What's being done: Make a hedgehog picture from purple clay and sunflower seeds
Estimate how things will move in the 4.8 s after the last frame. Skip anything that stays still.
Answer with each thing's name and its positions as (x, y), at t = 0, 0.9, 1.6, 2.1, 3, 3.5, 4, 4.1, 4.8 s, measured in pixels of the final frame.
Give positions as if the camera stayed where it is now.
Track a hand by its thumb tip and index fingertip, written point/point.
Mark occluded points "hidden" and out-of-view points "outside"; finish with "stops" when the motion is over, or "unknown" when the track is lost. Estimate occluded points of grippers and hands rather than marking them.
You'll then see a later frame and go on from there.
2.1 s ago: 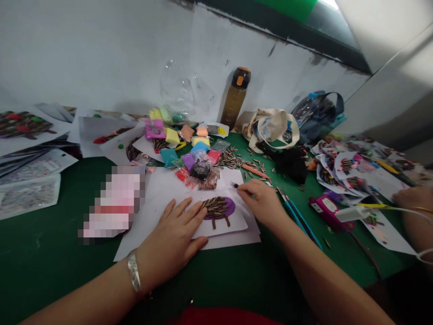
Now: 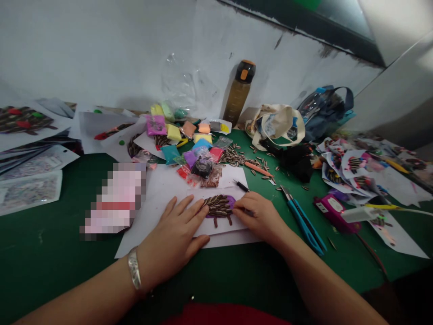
right hand: (233, 209)/(232, 212) (226, 214)/(229, 218) (266, 176)/(263, 178) (239, 196)/(229, 194) (236, 196)/(230, 197) (231, 196)/(225, 199) (242, 189)/(237, 192) (255, 174)/(249, 178) (255, 172)/(247, 172)

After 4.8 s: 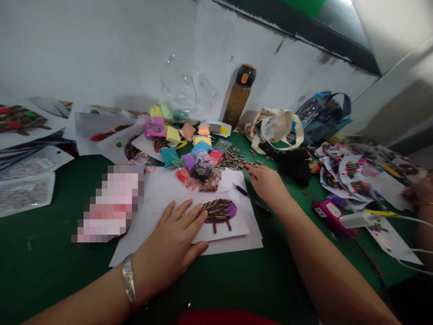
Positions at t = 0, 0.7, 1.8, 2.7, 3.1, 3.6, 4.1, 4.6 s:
right hand: (255, 175)/(247, 176) (236, 204)/(232, 205) (231, 205)/(233, 210) (235, 169)/(234, 172) (233, 169)/(230, 171) (241, 205)/(237, 208) (240, 211)/(232, 209) (238, 210)/(231, 211)

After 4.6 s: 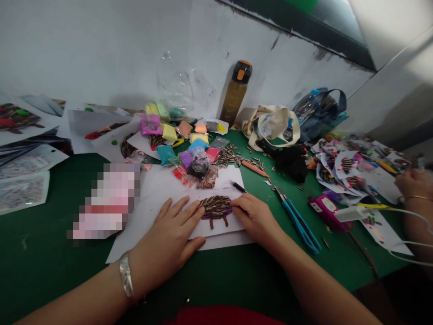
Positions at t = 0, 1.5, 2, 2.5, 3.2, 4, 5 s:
right hand: (235, 206)/(228, 207) (245, 167)/(239, 167) (240, 167)/(236, 167) (245, 167)/(241, 168) (237, 210)/(231, 210) (232, 213)/(230, 210) (233, 211)/(231, 214)

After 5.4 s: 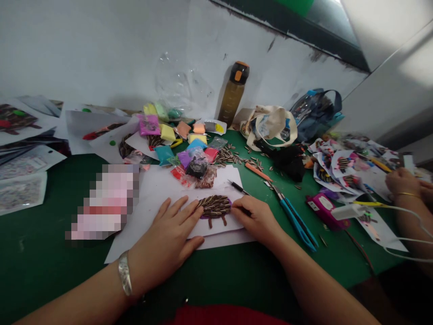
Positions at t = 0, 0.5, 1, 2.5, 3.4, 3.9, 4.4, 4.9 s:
left hand: (202, 236)/(205, 210) (200, 236)/(205, 211) (200, 237)/(203, 208) (186, 235)/(187, 208) (193, 238)/(192, 210) (193, 239)/(193, 209) (178, 220)/(184, 211) (191, 216)/(187, 226)
right hand: (233, 210)/(231, 212) (234, 207)/(231, 211) (233, 203)/(230, 207) (235, 205)/(233, 210) (234, 204)/(232, 210) (236, 192)/(229, 193) (230, 187)/(226, 194) (220, 151)/(212, 153)

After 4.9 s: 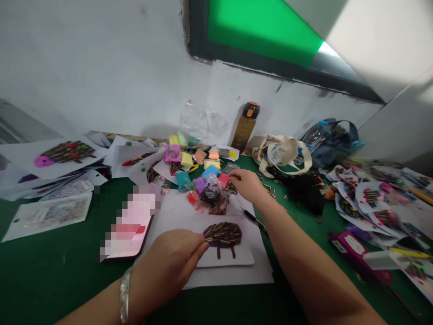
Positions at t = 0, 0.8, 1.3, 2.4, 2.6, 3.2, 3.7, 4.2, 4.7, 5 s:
small plastic bag of red clay: (196, 200) (196, 200) (196, 200) (196, 200) (197, 198) (196, 180) (191, 215) (198, 222) (197, 221) (201, 226)
left hand: (207, 245)/(202, 255) (197, 237)/(191, 252) (197, 238)/(192, 252) (199, 243)/(197, 253) (199, 243)/(195, 255) (190, 232)/(194, 225) (184, 215)/(181, 198) (189, 223)/(188, 205) (187, 221)/(187, 203) (191, 232)/(188, 208)
right hand: (234, 178)/(227, 180) (210, 176)/(207, 179) unknown

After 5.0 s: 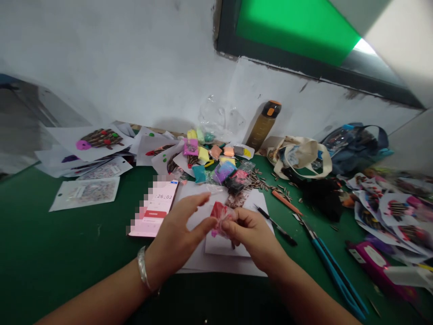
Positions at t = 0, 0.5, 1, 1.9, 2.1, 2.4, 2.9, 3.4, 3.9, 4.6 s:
small plastic bag of red clay: (221, 216) (213, 229) (211, 234) (208, 243) (207, 237) (208, 239) (218, 226) (219, 224) (217, 223) (222, 224)
left hand: (213, 219)/(210, 197) (221, 232)/(226, 230) (219, 241)/(226, 234) (216, 222)/(220, 224) (215, 214)/(219, 216) (219, 216)/(217, 231) (221, 219)/(219, 227) (221, 220)/(217, 231) (219, 226)/(219, 232) (221, 228)/(222, 229)
right hand: (222, 223)/(230, 231) (215, 242)/(216, 253) (219, 242)/(217, 249) (218, 241)/(221, 246) (222, 229)/(226, 246) (224, 237)/(228, 247) (226, 220)/(232, 236) (228, 217)/(236, 234) (227, 224)/(228, 236) (228, 222)/(222, 234)

